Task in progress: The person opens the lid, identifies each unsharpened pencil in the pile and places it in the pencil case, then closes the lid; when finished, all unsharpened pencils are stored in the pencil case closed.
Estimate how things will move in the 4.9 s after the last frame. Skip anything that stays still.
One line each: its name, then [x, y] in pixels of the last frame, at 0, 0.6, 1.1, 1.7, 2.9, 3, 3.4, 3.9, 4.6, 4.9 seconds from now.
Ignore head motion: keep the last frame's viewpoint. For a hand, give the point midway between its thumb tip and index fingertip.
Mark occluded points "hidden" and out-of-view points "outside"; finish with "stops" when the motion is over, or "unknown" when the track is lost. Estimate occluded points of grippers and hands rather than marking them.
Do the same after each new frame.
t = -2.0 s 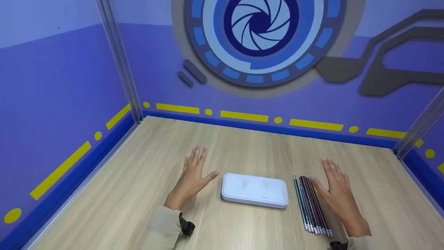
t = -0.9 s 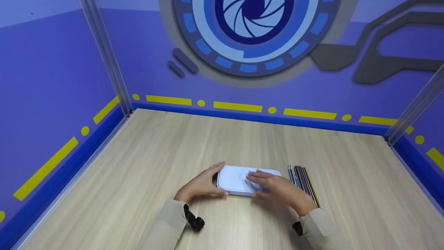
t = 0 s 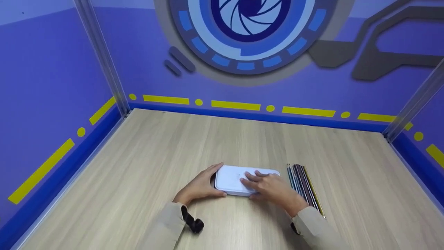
right hand: [247, 191] [247, 190] [248, 190] [249, 190] [275, 178] [276, 176] [277, 173] [278, 164] [281, 156] [281, 157]

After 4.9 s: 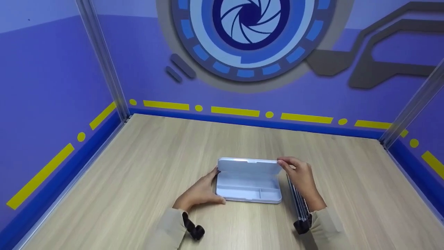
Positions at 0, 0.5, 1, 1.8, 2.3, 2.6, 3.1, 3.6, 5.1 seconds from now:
right hand: [281, 163] [283, 156] [287, 151] [281, 154] [281, 156] [280, 156] [280, 159] [288, 167] [315, 195]

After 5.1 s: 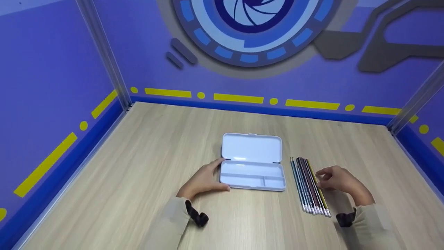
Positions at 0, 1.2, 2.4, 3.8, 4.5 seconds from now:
yellow pencil: [318, 186] [320, 182] [303, 162] [263, 160] [254, 165]
right hand: [319, 183] [318, 179] [303, 164] [264, 162] [254, 167]

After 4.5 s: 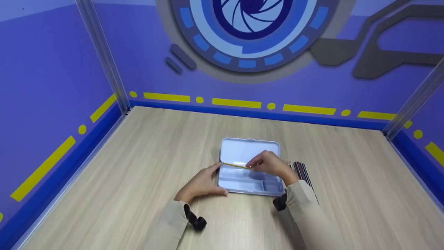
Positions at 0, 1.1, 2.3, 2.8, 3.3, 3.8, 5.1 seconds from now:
right hand: [252, 171] [253, 174] [266, 171] [284, 170] [303, 171] [313, 180] [317, 188]

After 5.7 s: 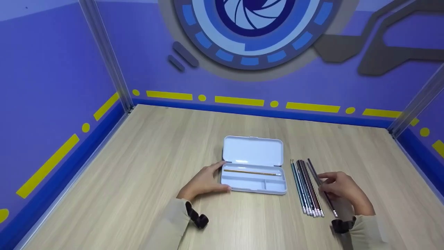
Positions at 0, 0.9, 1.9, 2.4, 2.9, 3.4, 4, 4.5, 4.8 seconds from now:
dark striped pencil: [322, 187] [310, 172] [277, 162] [264, 162] [257, 165] [254, 167] [253, 171] stops
right hand: [321, 185] [310, 172] [277, 164] [263, 165] [257, 167] [256, 169] [259, 170] [270, 168] [280, 168]

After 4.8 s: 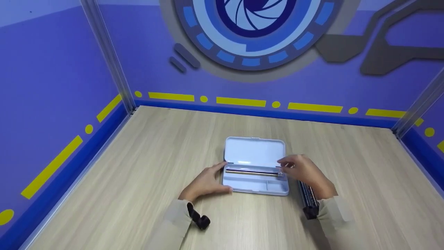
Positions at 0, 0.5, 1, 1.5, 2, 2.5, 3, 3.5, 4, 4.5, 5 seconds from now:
dark pencil: hidden hidden [316, 189] [316, 189] [318, 188] [321, 189] [322, 184] [312, 172] [297, 165] [283, 163] [271, 164]
right hand: [282, 169] [299, 171] [312, 177] [316, 185] [318, 186] [320, 187] [321, 183] [311, 173] [297, 167] [281, 165] [269, 167]

